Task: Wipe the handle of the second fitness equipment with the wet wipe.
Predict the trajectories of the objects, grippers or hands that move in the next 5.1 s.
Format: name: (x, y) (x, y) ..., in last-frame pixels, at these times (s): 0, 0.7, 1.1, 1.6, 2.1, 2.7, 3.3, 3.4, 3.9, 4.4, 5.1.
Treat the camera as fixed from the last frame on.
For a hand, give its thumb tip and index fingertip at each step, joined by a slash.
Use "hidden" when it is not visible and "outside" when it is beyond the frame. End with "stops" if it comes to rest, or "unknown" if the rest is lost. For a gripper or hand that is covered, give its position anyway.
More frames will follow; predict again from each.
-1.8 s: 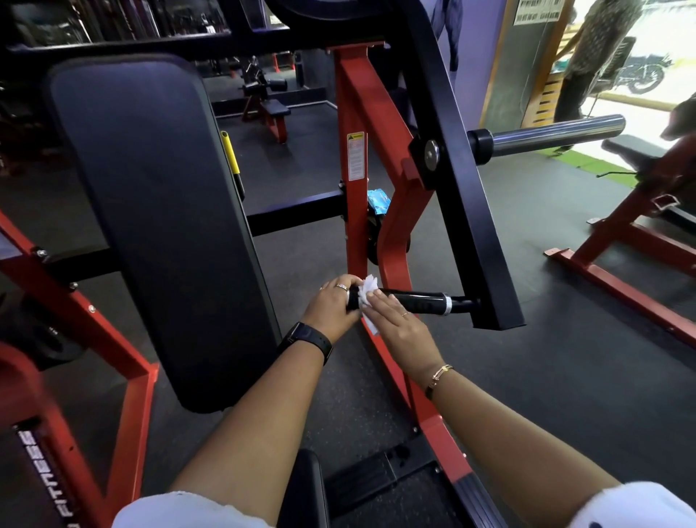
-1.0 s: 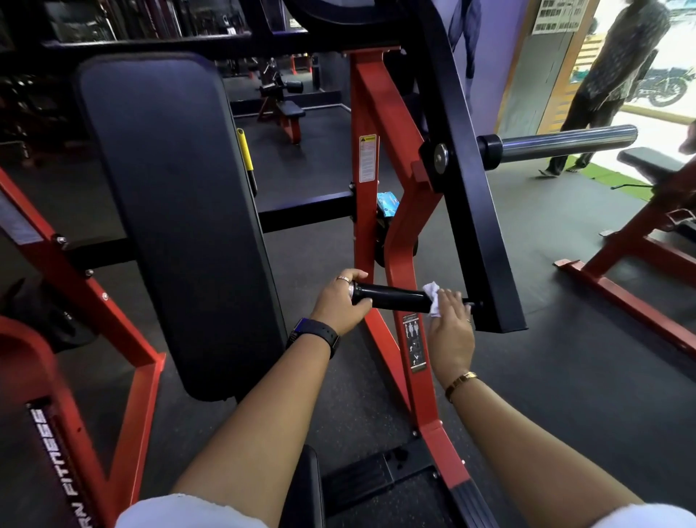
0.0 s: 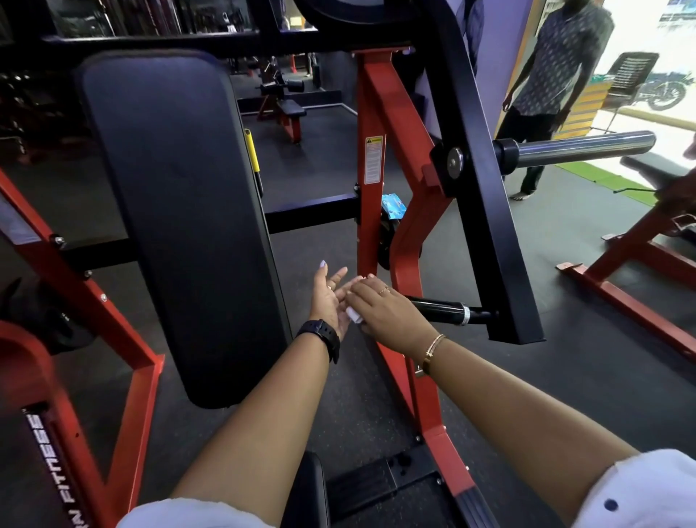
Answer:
white wet wipe: (355, 312) (364, 297) (440, 305) (466, 321) (433, 310) (376, 289) (361, 275) (356, 288) (348, 312) (349, 324) (395, 292)
left hand: (329, 261)/(353, 270) (349, 268)/(367, 272) (365, 288)/(381, 280) (365, 286)/(374, 292) (369, 285)/(378, 291) (366, 286)/(370, 269) (351, 271)/(359, 263) (340, 268)/(355, 267) (320, 267)/(357, 274) (320, 266)/(357, 275) (372, 286)/(378, 272)
right hand: (364, 315)/(353, 299) (371, 296)/(363, 289) (439, 306)/(434, 292) (478, 340)/(475, 302) (465, 354)/(438, 313) (385, 291)/(375, 287) (359, 283)/(359, 284) (352, 300)/(355, 290) (357, 308)/(341, 296) (352, 315)/(336, 296) (390, 298)/(386, 289)

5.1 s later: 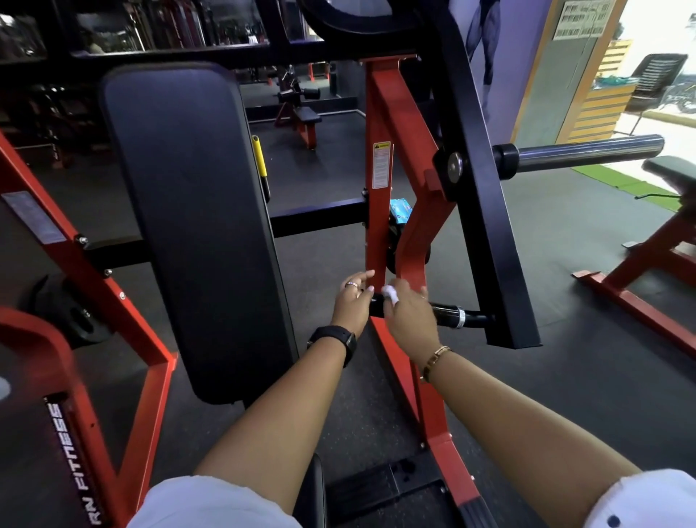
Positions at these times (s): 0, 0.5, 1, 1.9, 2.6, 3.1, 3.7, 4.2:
white wet wipe: (390, 294) (414, 304) (409, 298) (380, 290) (387, 294) (470, 318) (413, 337) (351, 323)
left hand: (367, 287)/(374, 273) (374, 285)/(377, 267) (374, 287)/(377, 276) (372, 287)/(377, 274) (373, 288)/(376, 273) (370, 289)/(374, 274) (365, 284)/(377, 275) (333, 271)/(366, 277)
right hand: (385, 300)/(382, 290) (417, 305)/(418, 302) (417, 301)/(412, 299) (395, 312)/(383, 288) (408, 339)/(382, 312) (451, 355)/(457, 316) (416, 330)/(419, 318) (345, 322)/(348, 299)

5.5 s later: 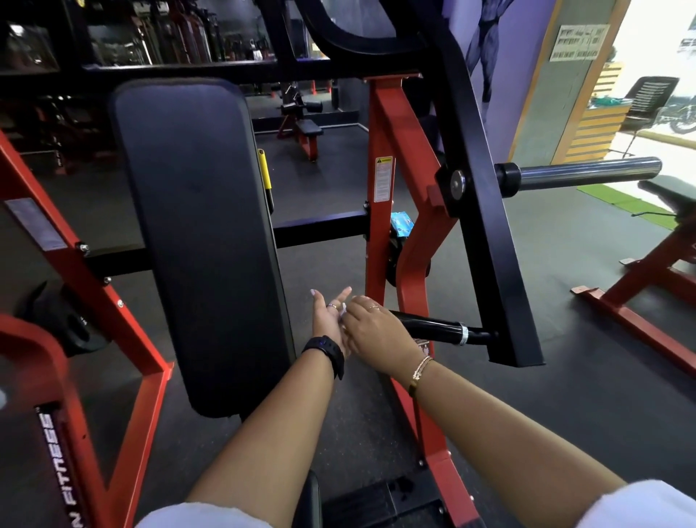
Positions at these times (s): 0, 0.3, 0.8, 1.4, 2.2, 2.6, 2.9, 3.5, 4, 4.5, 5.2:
white wet wipe: (344, 310) (351, 315) (426, 315) (469, 322) (402, 314) (407, 301) (399, 302) (382, 305) (352, 326) (347, 312) (367, 306)
left hand: (316, 289)/(355, 291) (326, 284)/(361, 287) (376, 307)/(369, 284) (388, 331)/(387, 296) (388, 326)/(385, 302) (386, 325)/(383, 301) (385, 325)/(385, 302) (364, 302)/(380, 285) (325, 287)/(342, 275) (316, 288)/(344, 282) (353, 278)/(369, 277)
right hand: (347, 327)/(348, 315) (385, 331)/(365, 306) (442, 321)/(426, 309) (475, 356)/(468, 318) (428, 359)/(403, 320) (411, 330)/(400, 303) (444, 335)/(431, 312) (386, 305)/(378, 304) (348, 323)/(343, 315) (347, 334)/(332, 303) (391, 330)/(371, 303)

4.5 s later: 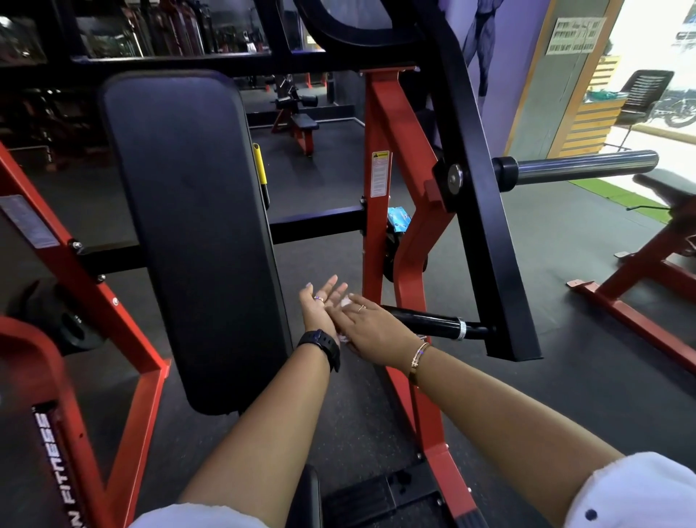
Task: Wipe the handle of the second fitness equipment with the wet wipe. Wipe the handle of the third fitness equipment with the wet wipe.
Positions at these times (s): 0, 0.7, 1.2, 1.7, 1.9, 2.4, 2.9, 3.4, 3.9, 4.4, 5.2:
white wet wipe: (345, 308) (364, 302) (387, 305) (381, 301) (398, 312) (448, 319) (363, 305) (379, 292) (444, 337) (577, 426) outside
left hand: (313, 284)/(342, 277) (351, 274)/(367, 273) (368, 293)/(380, 294) (365, 290)/(375, 296) (366, 289)/(382, 295) (366, 290)/(382, 296) (342, 277)/(368, 280) (362, 270)/(377, 278) (449, 334)/(446, 323) (563, 378)/(573, 397) outside
right hand: (345, 330)/(330, 299) (388, 326)/(369, 299) (412, 331)/(398, 302) (389, 333)/(378, 302) (426, 354)/(400, 324) (450, 339)/(451, 311) (363, 311)/(358, 292) (380, 290)/(377, 287) (443, 331)/(444, 333) (631, 448)/(601, 431) outside

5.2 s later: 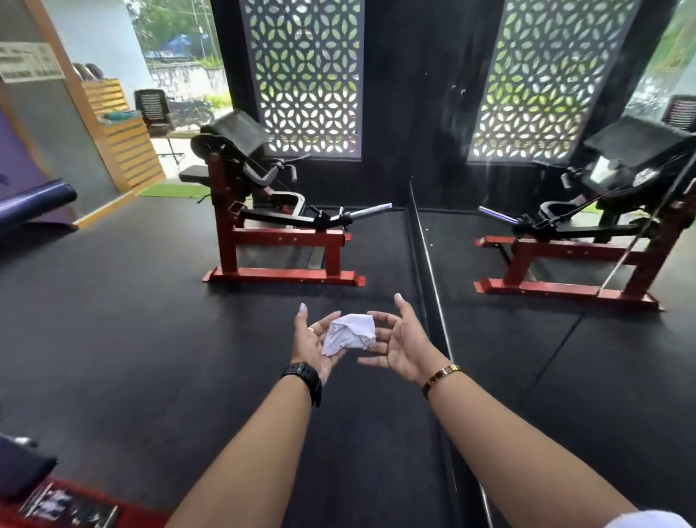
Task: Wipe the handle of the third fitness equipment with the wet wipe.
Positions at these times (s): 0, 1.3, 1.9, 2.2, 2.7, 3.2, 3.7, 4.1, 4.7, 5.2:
white wet wipe: (350, 333) (260, 192) (189, 176) (143, 178) (75, 176) (3, 174) outside outside outside outside
left hand: (310, 302)/(344, 317) (235, 182)/(253, 188) (163, 169)/(180, 172) (113, 170)/(131, 174) (44, 171)/(63, 174) outside outside outside outside outside
right hand: (393, 296)/(367, 319) (273, 173)/(265, 188) (195, 159)/(191, 174) (146, 160)/(143, 174) (79, 161)/(76, 174) (1, 159)/outside outside outside outside outside

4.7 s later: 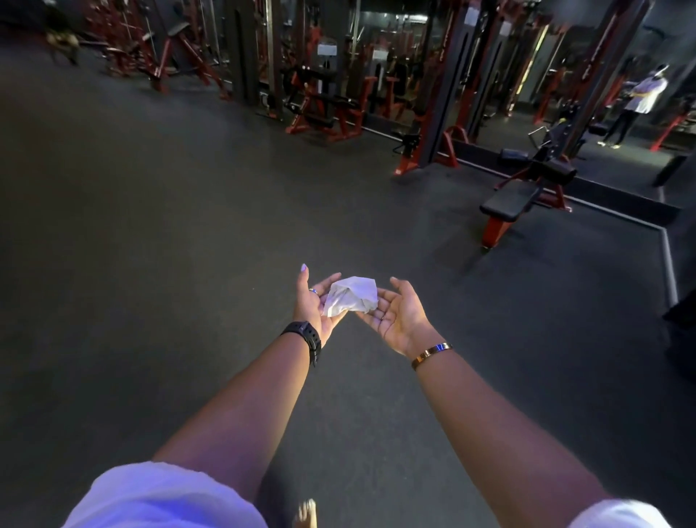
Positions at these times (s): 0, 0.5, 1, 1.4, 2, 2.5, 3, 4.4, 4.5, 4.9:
white wet wipe: (351, 295) (339, 178) (341, 129) (327, 115) (321, 96) (320, 88) (318, 81) (308, 70) stops
left hand: (311, 264)/(345, 279) (315, 154)/(335, 167) (324, 113)/(338, 123) (312, 101)/(324, 110) (309, 85)/(319, 92) (310, 78)/(318, 85) (309, 73)/(316, 79) (301, 64)/(307, 69) stops
right hand: (387, 282)/(362, 294) (361, 166)/(346, 174) (355, 118)/(345, 128) (338, 105)/(330, 114) (330, 88)/(324, 95) (328, 80)/(323, 87) (324, 76)/(320, 81) (312, 67)/(309, 69) stops

